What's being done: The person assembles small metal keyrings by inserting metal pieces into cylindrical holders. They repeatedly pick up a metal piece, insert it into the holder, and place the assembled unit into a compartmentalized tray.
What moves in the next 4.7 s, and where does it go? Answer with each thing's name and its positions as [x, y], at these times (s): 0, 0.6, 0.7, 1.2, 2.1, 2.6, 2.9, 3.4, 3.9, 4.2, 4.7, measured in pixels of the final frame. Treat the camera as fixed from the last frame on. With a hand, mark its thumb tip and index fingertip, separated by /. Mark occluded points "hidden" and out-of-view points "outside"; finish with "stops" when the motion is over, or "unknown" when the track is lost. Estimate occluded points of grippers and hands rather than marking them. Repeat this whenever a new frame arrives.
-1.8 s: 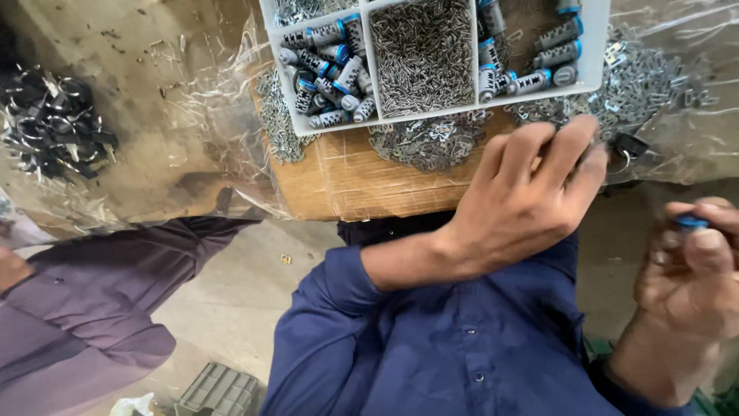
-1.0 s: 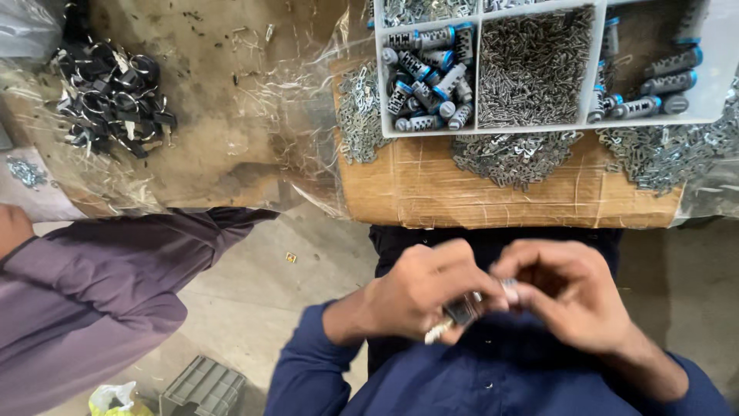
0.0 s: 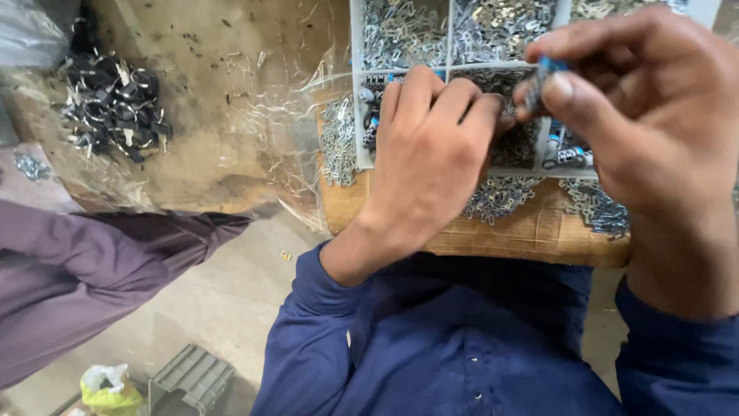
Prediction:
grey lock cylinder with blue cap: [542, 84] [556, 100] [553, 104] [552, 113] [542, 105] [555, 97] [551, 97] [546, 101] [540, 114] [545, 117] [546, 132]
left hand: [490, 120]/[491, 103] [502, 111]/[499, 90] [507, 109]/[510, 87] [522, 116]/[518, 99] [513, 114]/[518, 81] [523, 111]/[517, 92] [516, 111]/[511, 90] [505, 112]/[494, 105] [517, 111]/[501, 100] [517, 115]/[502, 110] [523, 130]/[503, 124]
right hand: [563, 78]/[573, 53] [536, 124]/[582, 80] [535, 124]/[577, 82] [530, 133]/[583, 94] [536, 125]/[568, 88] [537, 120]/[581, 83] [537, 120]/[576, 80] [540, 119]/[560, 82] [529, 134]/[555, 100] [532, 137]/[560, 103] [530, 139]/[573, 119]

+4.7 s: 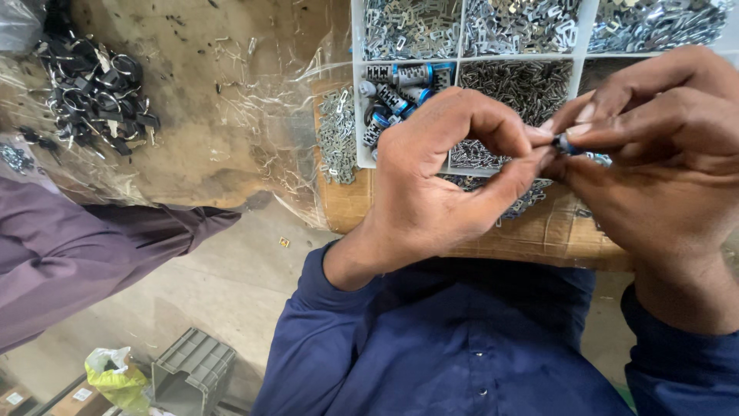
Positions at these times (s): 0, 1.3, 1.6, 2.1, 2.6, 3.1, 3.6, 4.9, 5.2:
grey lock cylinder with blue cap: [562, 144] [554, 121] [626, 89] [680, 351] [644, 334] [723, 292] [654, 303] [455, 310] [482, 305]
black-headed keys on a ring: hidden hidden hidden hidden hidden [671, 280] [641, 283] stops
left hand: [539, 149]/[516, 143] [508, 132]/[505, 113] [500, 179]/[510, 170] outside [678, 263]/[714, 268] [606, 303]/[616, 287] [480, 288]/[493, 280] [397, 278]/[392, 272] [408, 285]/[414, 281]
right hand: [545, 150]/[594, 133] [553, 133]/[591, 108] [612, 135]/[679, 85] [658, 365]/[700, 355] [628, 347]/[662, 334] [679, 299]/[738, 298] [630, 310]/[678, 291] [453, 325]/[458, 300] [478, 320]/[489, 291]

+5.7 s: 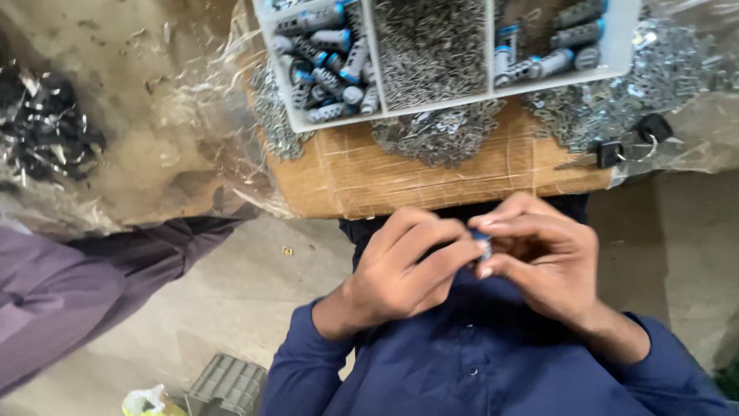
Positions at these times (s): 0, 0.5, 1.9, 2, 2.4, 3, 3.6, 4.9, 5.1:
grey lock cylinder with blue cap: [483, 246] [490, 272] [479, 281] [501, 255] [517, 240] [517, 233] [551, 252] [453, 280] [468, 255]
left hand: [463, 251]/[477, 242] [489, 265]/[480, 237] [457, 268]/[470, 253] [469, 250]/[473, 228] [431, 224]/[437, 218] [468, 236]/[472, 228] [527, 243]/[545, 224] [427, 289]/[421, 257] [390, 212]/[351, 181]
right hand: [484, 261]/[487, 227] [493, 283]/[497, 252] [487, 292]/[484, 261] [499, 279]/[501, 246] [511, 258]/[524, 226] [517, 253]/[526, 218] [545, 273]/[556, 239] [458, 294]/[449, 260] [468, 275]/[465, 238]

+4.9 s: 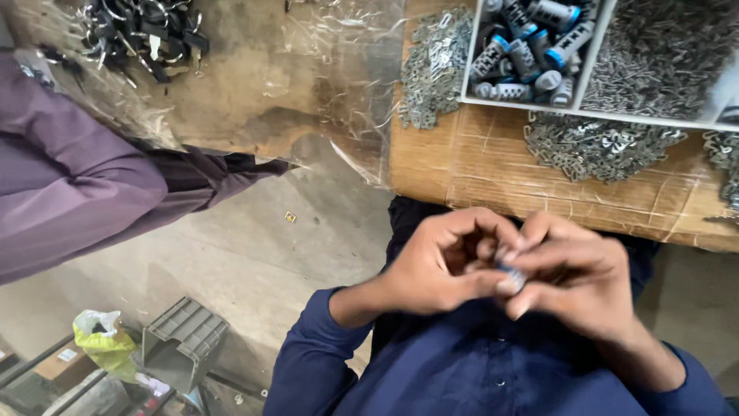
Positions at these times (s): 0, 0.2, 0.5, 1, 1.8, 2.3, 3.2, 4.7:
grey lock cylinder with blue cap: [512, 278] [542, 257] [561, 262] [562, 265] [600, 254] [688, 288] [637, 253] [555, 267]
black-headed keys on a ring: outside outside outside outside outside outside outside [520, 247]
left hand: [512, 279]/[514, 244] [489, 189]/[463, 142] [470, 187]/[437, 132] [478, 199]/[440, 129] [607, 261]/[619, 253] [670, 209]/[691, 153] [624, 262]/[657, 257] [534, 253]/[528, 246]
right hand: [512, 293]/[516, 256] [534, 277]/[543, 239] [551, 286]/[567, 255] [554, 288]/[568, 252] [591, 273]/[617, 239] [668, 307]/[702, 276] [631, 275]/[657, 236] [570, 267]/[568, 243]

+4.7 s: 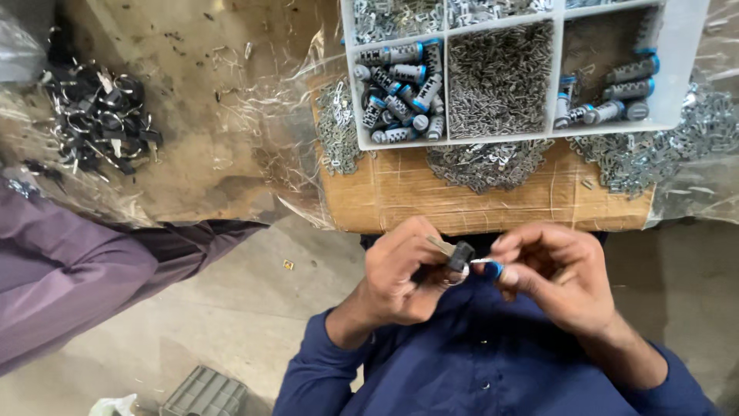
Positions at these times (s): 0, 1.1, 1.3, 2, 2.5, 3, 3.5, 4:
grey lock cylinder with blue cap: hidden hidden [570, 91] [568, 28] [557, 42] [551, 56] [551, 58] [546, 62]
left hand: [457, 261]/[444, 256] [489, 100]/[484, 86] [486, 84]/[483, 77] [494, 71]/[503, 35] [528, 47]/[519, 30] [533, 38]/[527, 23] [533, 45]/[526, 25] [533, 50]/[525, 23]
right hand: [507, 268]/[502, 247] [572, 83]/[569, 61] [599, 84]/[585, 67] [572, 51]/[589, 11] [545, 70]/[582, 18] [541, 77]/[577, 44] [545, 77]/[574, 39] [541, 79]/[565, 49]

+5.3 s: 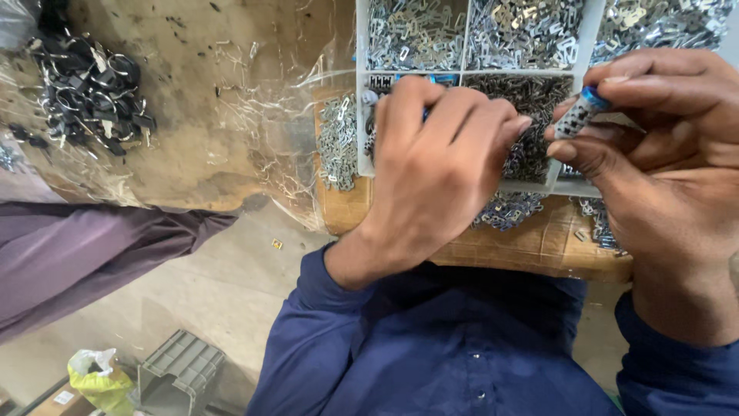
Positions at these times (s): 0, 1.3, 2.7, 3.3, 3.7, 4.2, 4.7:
grey lock cylinder with blue cap: [580, 112] [561, 130] [575, 119] [588, 103] [576, 111] [540, 179] outside
left hand: [523, 119]/[520, 107] [544, 138]/[544, 122] [538, 136]/[539, 125] [523, 131]/[516, 114] [544, 139]/[541, 128] [528, 198]/[513, 180] [664, 244]/[726, 215]
right hand: [564, 131]/[621, 93] [554, 144]/[600, 108] [562, 140]/[604, 101] [565, 127]/[619, 89] [558, 134]/[612, 95] [548, 186]/[556, 169] outside

